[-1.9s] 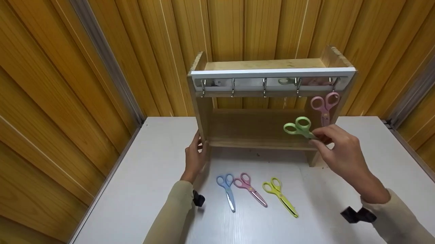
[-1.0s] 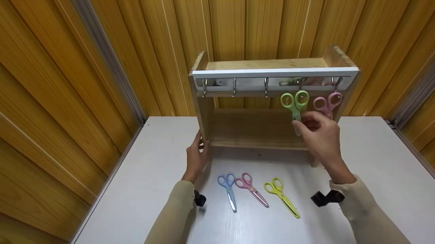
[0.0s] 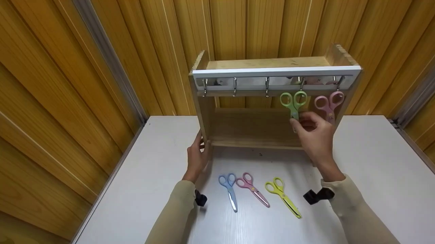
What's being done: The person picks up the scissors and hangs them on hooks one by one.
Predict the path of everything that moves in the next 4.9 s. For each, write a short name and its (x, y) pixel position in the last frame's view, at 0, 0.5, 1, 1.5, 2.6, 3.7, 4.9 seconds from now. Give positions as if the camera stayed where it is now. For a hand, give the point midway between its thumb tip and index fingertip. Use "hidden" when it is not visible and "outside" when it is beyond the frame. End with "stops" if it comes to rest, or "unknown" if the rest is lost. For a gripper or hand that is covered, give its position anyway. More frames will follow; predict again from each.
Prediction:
right hand: (297, 121) (300, 121) (300, 121) (301, 121) (303, 128) (292, 182) (296, 204)

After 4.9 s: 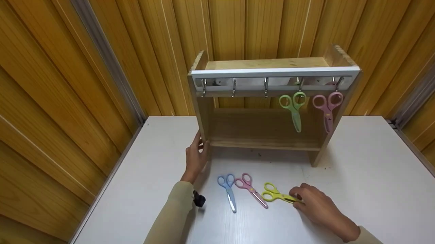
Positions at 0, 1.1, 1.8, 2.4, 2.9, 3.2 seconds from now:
yellow scissors: (281, 196) (282, 196) (282, 193) (281, 170) (270, 154) (265, 144)
right hand: (295, 205) (297, 206) (301, 203) (298, 179) (287, 163) (281, 153)

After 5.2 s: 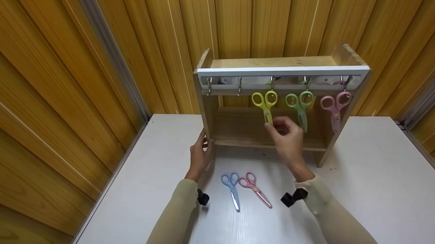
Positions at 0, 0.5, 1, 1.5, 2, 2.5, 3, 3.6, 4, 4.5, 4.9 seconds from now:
right hand: (272, 126) (275, 126) (276, 127) (275, 127) (275, 128) (275, 129) (276, 130) (270, 146) (264, 171) (262, 191) (269, 197)

